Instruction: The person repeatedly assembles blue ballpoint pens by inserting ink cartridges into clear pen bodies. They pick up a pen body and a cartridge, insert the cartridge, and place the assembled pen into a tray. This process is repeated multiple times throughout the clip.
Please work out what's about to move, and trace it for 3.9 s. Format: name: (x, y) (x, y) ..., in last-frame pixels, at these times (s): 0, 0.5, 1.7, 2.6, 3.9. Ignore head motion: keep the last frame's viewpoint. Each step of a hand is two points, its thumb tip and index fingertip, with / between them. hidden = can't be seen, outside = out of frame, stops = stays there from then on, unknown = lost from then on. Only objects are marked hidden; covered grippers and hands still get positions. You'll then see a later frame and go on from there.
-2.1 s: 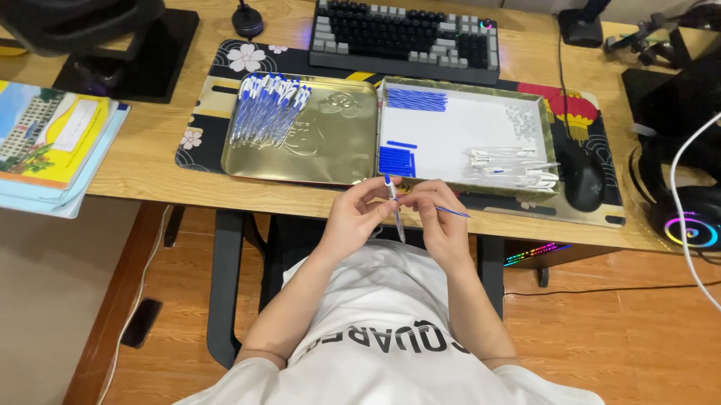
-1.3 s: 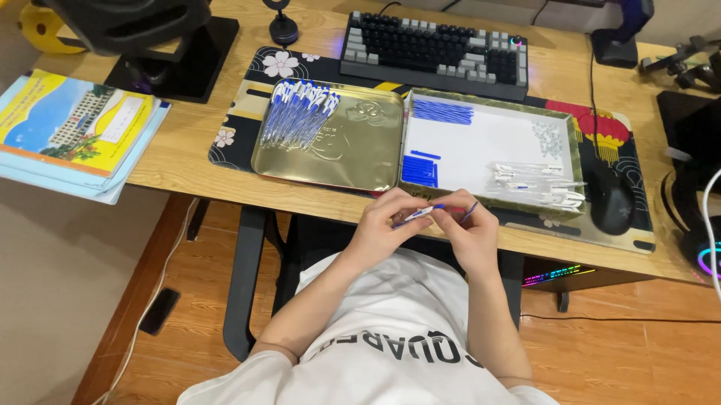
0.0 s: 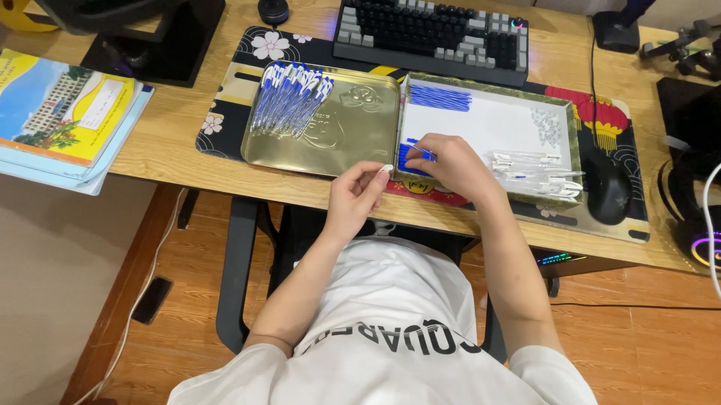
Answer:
thin blue ink cartridge: (421, 150) (420, 156) (439, 167) hidden (531, 124)
clear pen body with white clip: (381, 177) (375, 170) (417, 165) (555, 102) hidden
left hand: (383, 176)/(389, 172) (374, 168)/(384, 156) (380, 168)/(384, 158) (422, 201)/(426, 196) (420, 199)/(424, 189)
right hand: (408, 164)/(407, 158) (405, 170)/(404, 164) (406, 172)/(406, 162) (553, 129)/(558, 124) (513, 129)/(508, 128)

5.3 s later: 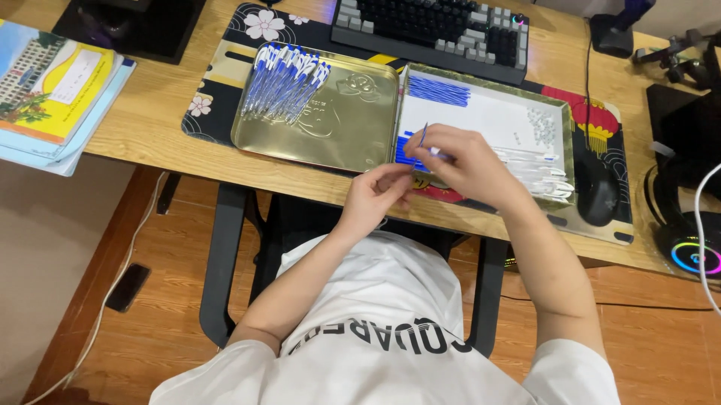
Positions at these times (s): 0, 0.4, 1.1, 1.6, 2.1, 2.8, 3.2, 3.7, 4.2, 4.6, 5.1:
thin blue ink cartridge: (437, 153) (441, 85) (503, 116) (535, 108) (501, 126) (488, 184) (500, 194) (483, 196) (463, 204) (467, 203) (444, 219)
blue ink cartridge: (419, 146) (430, 87) hidden hidden hidden hidden hidden hidden hidden hidden hidden
clear pen body with white clip: hidden hidden hidden hidden hidden (332, 94) (442, 193) (419, 195) (406, 197) (407, 198) (404, 190)
blue pen plunger: hidden hidden hidden hidden hidden (354, 70) (488, 197) (446, 183) (421, 169) (417, 168) (405, 155)
left hand: (409, 181)/(414, 169) (409, 182)/(416, 180) (414, 179)/(421, 179) (412, 181)/(420, 178) (319, 120)/(318, 111) (313, 119)/(309, 119) (404, 193)/(408, 186) (422, 200)/(433, 192) (419, 191)/(422, 179) (413, 191)/(419, 181) (405, 180)/(403, 170)
right hand: (414, 154)/(404, 156) (435, 87)/(453, 98) (511, 142)/(519, 140) (534, 131)/(537, 127) (496, 134)/(482, 132) (476, 191)/(458, 190) (463, 194)/(453, 186) (463, 184)/(439, 175) (445, 190)/(426, 195) (450, 194)/(429, 198) (424, 196)/(417, 185)

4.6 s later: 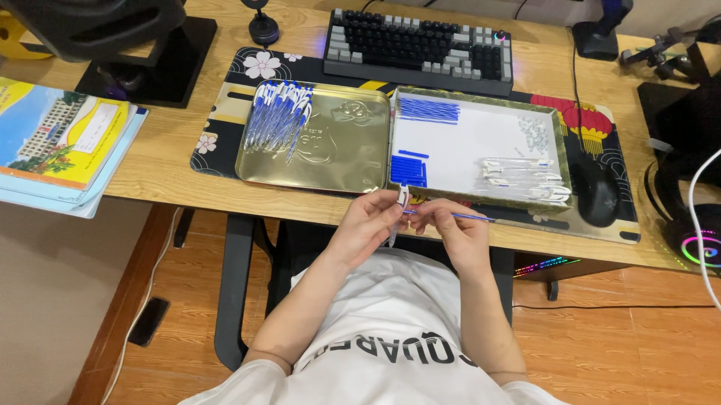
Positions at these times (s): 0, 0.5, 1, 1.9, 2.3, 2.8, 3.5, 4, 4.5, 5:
thin blue ink cartridge: (453, 215) (430, 232) (432, 229) (472, 217) (455, 210) (490, 212) (416, 186) (401, 182) (404, 183) (420, 214)
clear pen body with white clip: (398, 214) (392, 207) (395, 207) (393, 210) (410, 216) (418, 226) (393, 210) (379, 204) (368, 199) (375, 206)
blue pen plunger: (404, 185) (393, 173) (389, 172) (399, 183) (427, 206) (445, 211) (407, 177) hidden hidden hidden
left hand: (402, 207)/(409, 196) (394, 197)/(393, 187) (395, 196)/(395, 187) (402, 203)/(395, 191) (422, 222)/(411, 208) (428, 228)/(427, 220) (396, 203)/(401, 198) (381, 193)/(385, 191) (364, 189)/(366, 179) (364, 192)/(360, 162)
right hand: (436, 207)/(417, 213) (409, 211)/(402, 201) (409, 207)/(401, 202) (461, 206)/(432, 212) (431, 203)/(423, 195) (460, 198)/(451, 203) (419, 185)/(406, 172) (398, 184)/(392, 173) (398, 183)/(395, 180) (401, 196)/(391, 192)

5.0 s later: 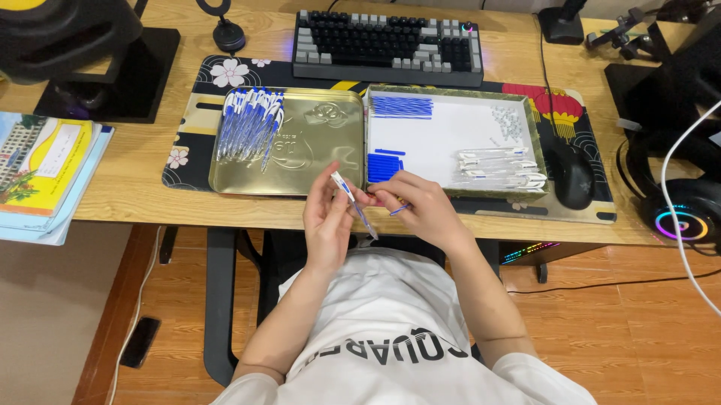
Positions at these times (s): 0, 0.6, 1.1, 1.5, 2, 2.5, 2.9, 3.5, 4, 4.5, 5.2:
thin blue ink cartridge: (400, 209) (414, 225) (429, 186) (447, 161) (571, 103) (516, 152) (512, 164) (502, 140) (442, 120) (485, 98) (415, 151)
clear pen body with white clip: (355, 205) (383, 209) (396, 166) (414, 141) (527, 71) (495, 150) (487, 156) hidden hidden hidden hidden
blue ink cartridge: hidden hidden hidden (388, 186) (398, 164) (382, 151) (378, 151) (386, 155) (391, 160) (385, 154) (385, 154)
left hand: (342, 191)/(336, 162) (353, 190)/(363, 180) (376, 198)/(383, 188) (382, 199)/(386, 192) (379, 198)/(384, 195) (367, 191)/(373, 187) (365, 190)/(371, 186) (369, 192)/(374, 187) (374, 195)/(378, 190) (368, 191)/(373, 184) (369, 191)/(374, 187)
right hand: (380, 193)/(369, 189) (380, 205)/(371, 194) (393, 171)/(388, 160) (410, 141)/(407, 135) (516, 78)/(512, 78) (501, 157)/(491, 147) (501, 175)/(503, 175) (467, 133)/(458, 124) (401, 124)/(398, 121) (480, 112)/(479, 118) (387, 152)/(380, 154)

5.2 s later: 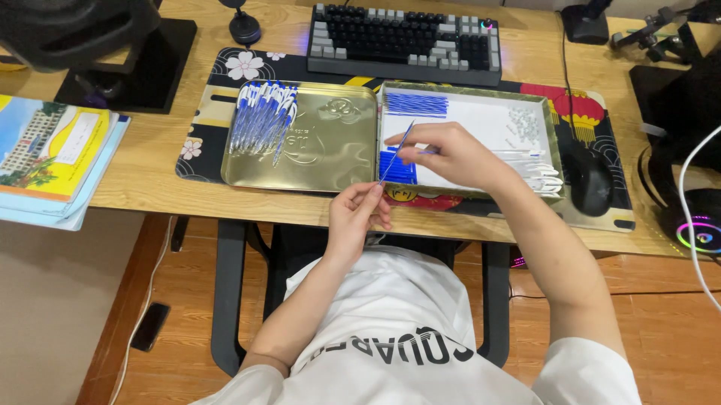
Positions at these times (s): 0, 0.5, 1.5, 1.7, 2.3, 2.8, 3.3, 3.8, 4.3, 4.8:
thin blue ink cartridge: (428, 150) (420, 106) (414, 86) (417, 138) (473, 180) (483, 198) (478, 201) (474, 201) (424, 216) (431, 210)
blue ink cartridge: (397, 152) (409, 107) hidden hidden hidden hidden hidden hidden hidden hidden
blue and white ballpoint pen: hidden hidden hidden hidden hidden (300, 121) (308, 111) (350, 152) (378, 186) (360, 211)
left hand: (379, 188)/(385, 185) (356, 180)/(359, 166) (362, 180)/(369, 175) (358, 178)/(366, 169) (307, 149)/(294, 140) (296, 152)/(290, 128) (300, 141)/(291, 116) (342, 164)/(351, 151) (379, 188)/(384, 177) (387, 199)/(391, 188)
right hand: (399, 150)/(392, 152) (423, 107)/(417, 102) (398, 86)/(388, 106) (410, 115)/(385, 139) (478, 165)/(440, 178) (502, 181)/(456, 191) (496, 185)/(451, 196) (455, 187)/(430, 190) (412, 210)/(393, 213) (419, 206)/(401, 207)

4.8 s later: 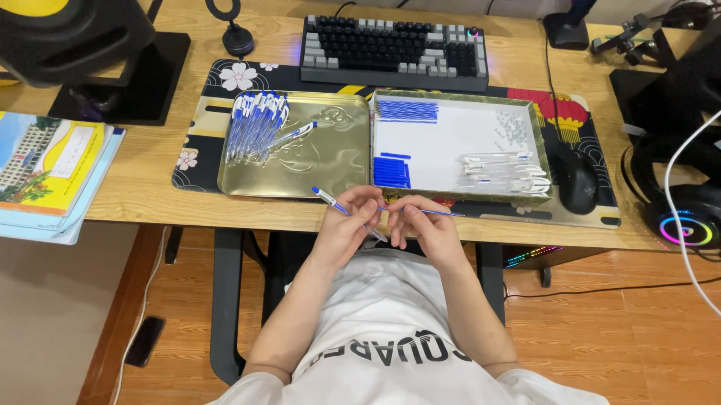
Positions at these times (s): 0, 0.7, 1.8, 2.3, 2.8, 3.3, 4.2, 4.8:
thin blue ink cartridge: (419, 210) (407, 200) (397, 194) (405, 211) (432, 215) (429, 205) (415, 215) (421, 210)
blue and white ballpoint pen: (349, 214) (343, 211) (338, 209) (342, 214) (367, 216) (379, 211) (375, 192) (380, 196)
black computer mouse: (576, 181) (576, 181) (564, 161) (570, 168) stops
left hand: (375, 201)/(379, 191) (363, 189)/(369, 197) (354, 183)/(352, 198) (358, 193)/(362, 203) (391, 205)/(396, 209) (374, 195)/(387, 189) (373, 195)/(369, 179) (382, 199)/(377, 185)
right hand: (407, 208)/(389, 209) (471, 195)/(463, 170) (557, 165)/(569, 145) (515, 191)/(504, 185) (407, 216)/(400, 213) (409, 199)/(395, 196) (394, 201)/(381, 196) (397, 203)/(387, 201)

